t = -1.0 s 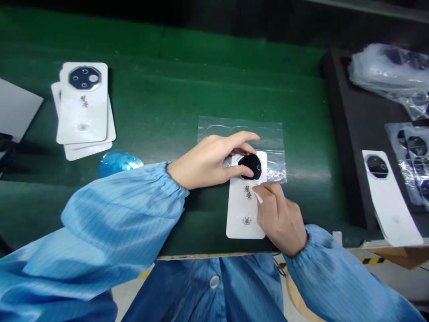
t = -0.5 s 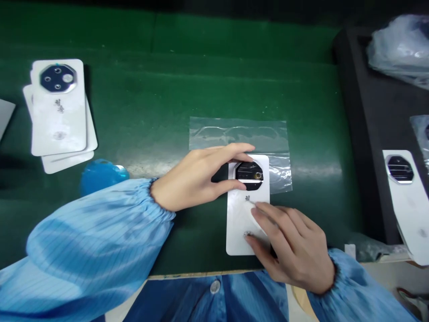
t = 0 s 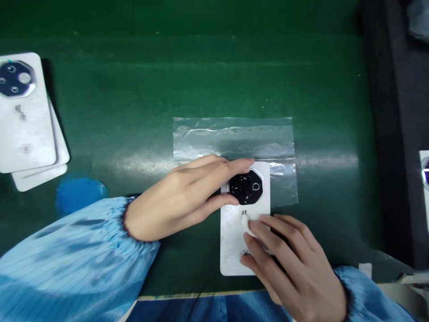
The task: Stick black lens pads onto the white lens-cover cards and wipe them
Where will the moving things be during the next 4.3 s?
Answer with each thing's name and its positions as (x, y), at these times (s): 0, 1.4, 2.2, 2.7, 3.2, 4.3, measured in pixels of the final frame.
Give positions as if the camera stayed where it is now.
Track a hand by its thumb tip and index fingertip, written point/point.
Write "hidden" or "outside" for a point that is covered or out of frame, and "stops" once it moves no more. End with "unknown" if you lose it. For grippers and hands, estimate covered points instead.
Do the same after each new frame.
small white wiping cloth: (249, 225) (259, 246) stops
left hand: (235, 200)/(253, 165) (242, 205)/(258, 156) (242, 205)/(260, 157) (242, 202)/(265, 162) (245, 201)/(265, 164) (237, 200)/(259, 169)
right hand: (251, 255)/(246, 242) (254, 250)/(248, 228) (253, 245)/(263, 207) (253, 245)/(263, 210) (252, 248)/(259, 211) (254, 245)/(260, 207)

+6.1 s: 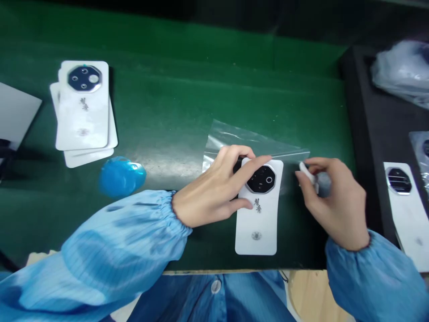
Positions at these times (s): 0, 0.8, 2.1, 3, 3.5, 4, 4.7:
white cover card with black lens: (259, 206) (268, 209) outside (412, 218) stops
small white wiping cloth: (315, 180) (303, 171) (313, 184) (315, 178) (320, 186) stops
empty clear plastic bag: (255, 150) (255, 150) (255, 150) (252, 151) (196, 176) hidden hidden
bunch of blue protective films: (123, 177) (123, 177) (123, 177) (123, 177) hidden hidden (135, 175)
left hand: (255, 204)/(271, 158) (257, 201)/(235, 117) (237, 173)/(243, 144) (222, 157)/(227, 152) (178, 182)/(220, 152) (290, 278)/(292, 226) (148, 187)/(122, 163)
right hand: (301, 173)/(306, 165) (289, 180)/(283, 156) outside (315, 177)/(306, 170) (159, 232)/(191, 172) (213, 296)/(240, 263) (284, 242)/(265, 224)

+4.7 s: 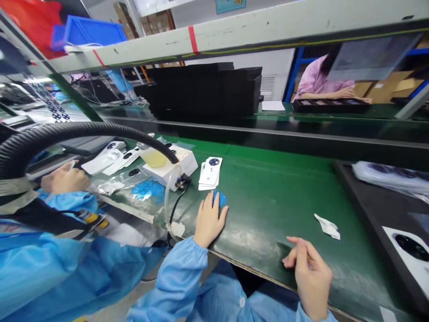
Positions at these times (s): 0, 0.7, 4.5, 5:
bunch of blue protective films: (220, 199) (233, 208) hidden hidden
left hand: (224, 206)/(219, 192) (235, 216)/(237, 201) unknown
right hand: (299, 242)/(289, 242) (301, 281)/(289, 279) unknown

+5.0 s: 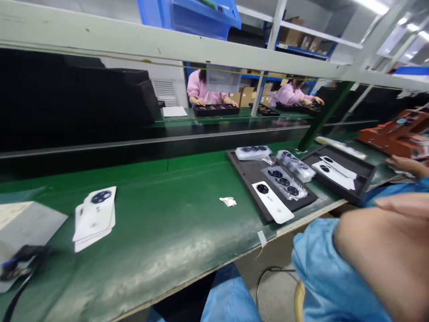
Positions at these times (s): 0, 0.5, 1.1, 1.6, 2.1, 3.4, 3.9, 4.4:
clear sleeve of black lens pads: (284, 182) (283, 176) (273, 154) (201, 183) (204, 181) (200, 183) (189, 186) (188, 177)

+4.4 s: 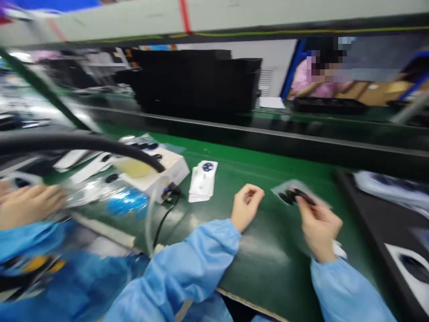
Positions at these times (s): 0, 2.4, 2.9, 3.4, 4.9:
clear sleeve of black lens pads: (298, 196) (273, 194) (274, 197) (274, 201) (278, 230)
left hand: (266, 194)/(265, 196) (281, 218)/(275, 218) (271, 202)/(271, 198) (278, 211)/(275, 203) (267, 195)/(264, 197)

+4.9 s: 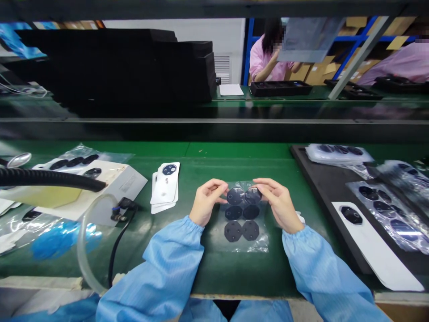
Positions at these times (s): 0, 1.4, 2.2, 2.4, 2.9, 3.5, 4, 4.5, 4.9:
clear sleeve of black lens pads: (242, 216) (247, 222) (246, 220) (246, 220) (246, 221) (246, 221) (248, 222) (248, 222) (244, 213)
left hand: (227, 185)/(226, 187) (236, 196)/(237, 198) (235, 200)/(240, 199) (234, 201)/(240, 198) (235, 200)/(239, 198) (235, 202)/(241, 199) (234, 195)/(237, 198) (235, 195)/(237, 199) (230, 185)/(231, 190)
right hand: (259, 186)/(254, 182) (237, 196)/(237, 198) (237, 194)/(238, 197) (239, 195)/(238, 198) (240, 193)/(238, 197) (239, 196)/(238, 198) (239, 196)/(238, 198) (240, 195)/(238, 198) (234, 187)/(234, 190)

